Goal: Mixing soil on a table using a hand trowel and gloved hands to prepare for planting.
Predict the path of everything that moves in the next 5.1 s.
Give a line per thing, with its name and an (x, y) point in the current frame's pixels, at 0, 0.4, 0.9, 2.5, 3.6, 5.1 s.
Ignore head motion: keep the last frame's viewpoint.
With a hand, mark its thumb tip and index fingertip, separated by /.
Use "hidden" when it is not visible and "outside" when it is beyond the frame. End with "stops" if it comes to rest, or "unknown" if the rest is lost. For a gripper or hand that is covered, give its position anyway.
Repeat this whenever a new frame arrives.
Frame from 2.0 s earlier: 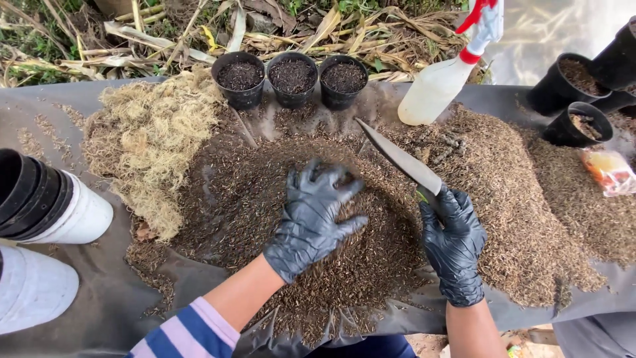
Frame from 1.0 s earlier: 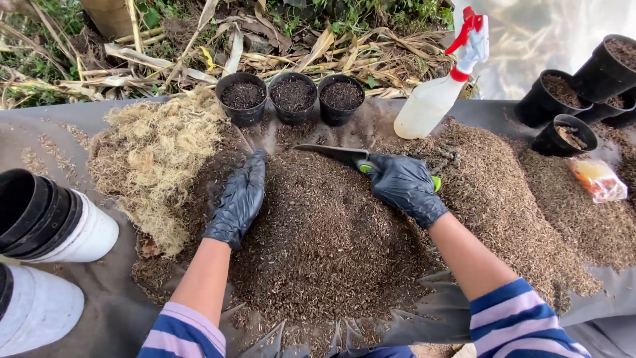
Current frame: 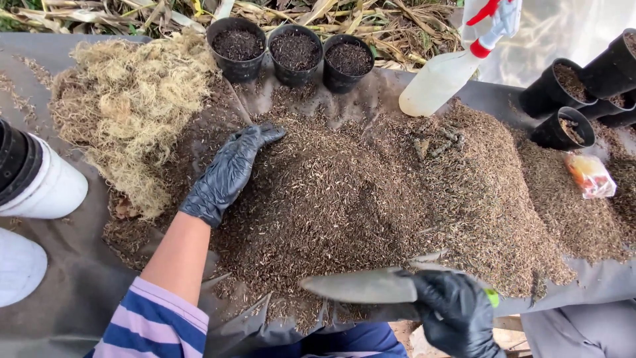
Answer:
hand trowel with green and black handle: (399, 287) (364, 234) (471, 215) (345, 125) (412, 189) (403, 134)
left hand: (258, 127)/(286, 128) (257, 130)/(292, 130) (271, 143)/(297, 136) (221, 140)/(245, 125) (305, 180)/(310, 155) (256, 130)/(261, 132)
right hand: (420, 294)/(408, 274) (389, 241)/(379, 221) (474, 243)/(492, 219) (358, 141)/(356, 135) (442, 194)/(420, 180) (405, 149)/(402, 133)

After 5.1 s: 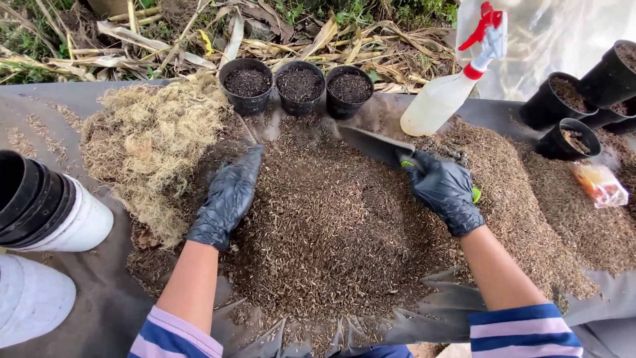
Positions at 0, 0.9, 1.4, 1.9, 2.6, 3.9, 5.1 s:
hand trowel with green and black handle: (404, 155) (325, 155) (405, 176) (419, 219) (363, 265) (420, 170) (387, 162)
left hand: (264, 160)/(268, 161) (220, 147)/(241, 142) (283, 169)/(287, 153) (296, 212)/(313, 177) (248, 150)/(278, 150) (270, 161)/(267, 162) (277, 166)/(293, 171)
right hand: (407, 169)/(403, 155) (331, 166)/(330, 156) (409, 195)/(409, 179) (423, 230)/(424, 221) (378, 272)/(373, 254) (423, 186)/(430, 178) (397, 179)/(397, 158)

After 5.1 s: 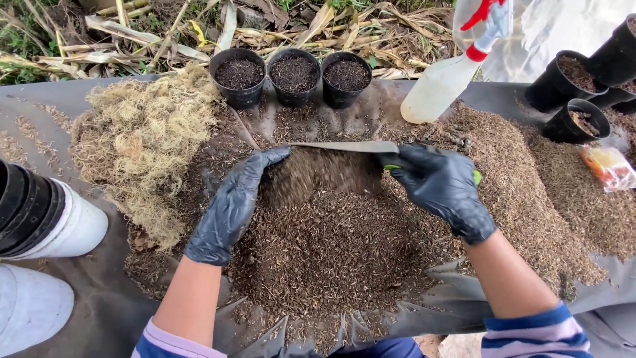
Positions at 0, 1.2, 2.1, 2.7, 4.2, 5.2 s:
hand trowel with green and black handle: (386, 152) (416, 159) (417, 156) (387, 147) (380, 168) (448, 240)
pile of dark soil mixed with husks: (324, 229) (335, 233) (333, 229) (316, 229) (310, 239) (327, 230)
left hand: (269, 163)/(286, 166) (364, 191)/(361, 164) (292, 258)/(269, 172) (246, 188)/(239, 155) (243, 182)/(258, 155) (275, 201)/(290, 171)
right hand: (396, 170)/(395, 148) (421, 174)/(425, 158) (419, 169)/(421, 154) (390, 163)/(394, 150) (393, 180)/(385, 164) (461, 244)/(447, 230)

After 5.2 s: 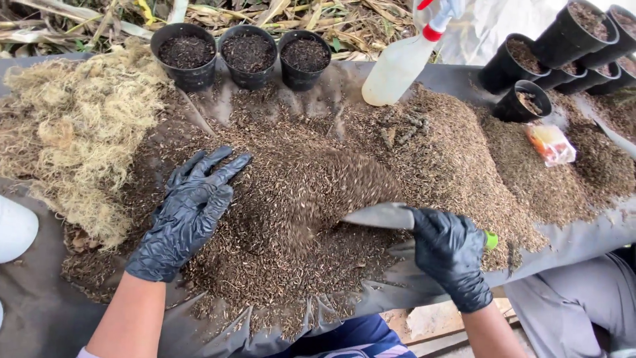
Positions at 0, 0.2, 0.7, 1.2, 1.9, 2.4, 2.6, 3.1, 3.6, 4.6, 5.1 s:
hand trowel with green and black handle: (409, 219) (430, 226) (394, 276) (381, 217) (310, 246) (344, 206) (324, 276) (415, 199) (413, 202) (367, 145) (308, 123)
pile of dark soil mixed with husks: (290, 217) (290, 218) (297, 212) (275, 218) (262, 211) (264, 222) (269, 208) (275, 214) (288, 215) stops
left hand: (230, 190)/(246, 157) (227, 189)/(245, 157) (225, 189)/(244, 158) (165, 162)/(197, 142) (99, 161)/(155, 134) (136, 164)/(188, 145) (148, 168)/(191, 146) (162, 164)/(195, 149) (215, 186)/(208, 142) (229, 192)/(212, 143) (204, 167)/(201, 149)
right hand: (422, 222)/(408, 209) (438, 236)/(430, 219) (415, 282)/(398, 260) (384, 232)/(388, 219) (323, 265)/(316, 255) (345, 227)/(345, 211) (344, 273)/(339, 252) (415, 221)/(414, 208) (418, 222)/(420, 216) (373, 160)/(372, 141) (312, 138)/(310, 125)

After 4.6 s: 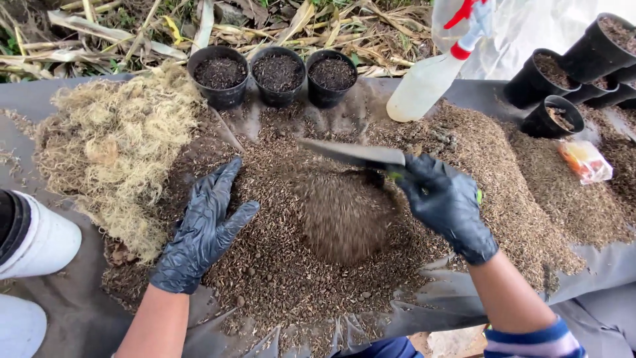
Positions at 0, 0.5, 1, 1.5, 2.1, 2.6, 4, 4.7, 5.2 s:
hand trowel with green and black handle: (393, 162) (332, 140) (423, 174) (475, 205) (461, 196) (365, 151) (420, 283) (447, 202) (415, 189)
left hand: (259, 208)/(242, 160) (234, 183)/(231, 165) (300, 220)/(284, 169) (381, 210)/(382, 190) (271, 212)/(286, 184) (252, 172)/(267, 159) (237, 171)/(262, 165) (233, 165)/(236, 154) (255, 177)/(243, 165)
right hand: (398, 177)/(397, 159) (337, 155)/(335, 142) (426, 187)/(420, 170) (458, 213)/(470, 201) (446, 204)/(453, 191) (369, 167)/(371, 158) (433, 285)/(435, 268) (440, 216)/(442, 202) (408, 201)/(416, 194)

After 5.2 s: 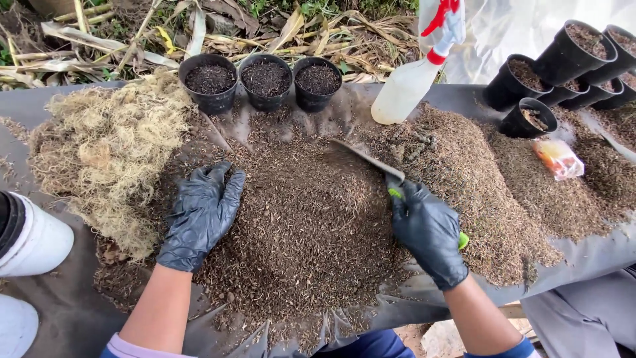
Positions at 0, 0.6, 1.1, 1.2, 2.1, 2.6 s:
white spray bottle with red trigger: (408, 85) (408, 85) (416, 88) (419, 89) (430, 87) (430, 88)
right hand: (392, 196)/(400, 190) (409, 98)/(441, 87) (411, 60)/(428, 56) (417, 60)/(429, 58) (435, 59)/(444, 47) (430, 65)/(450, 56)

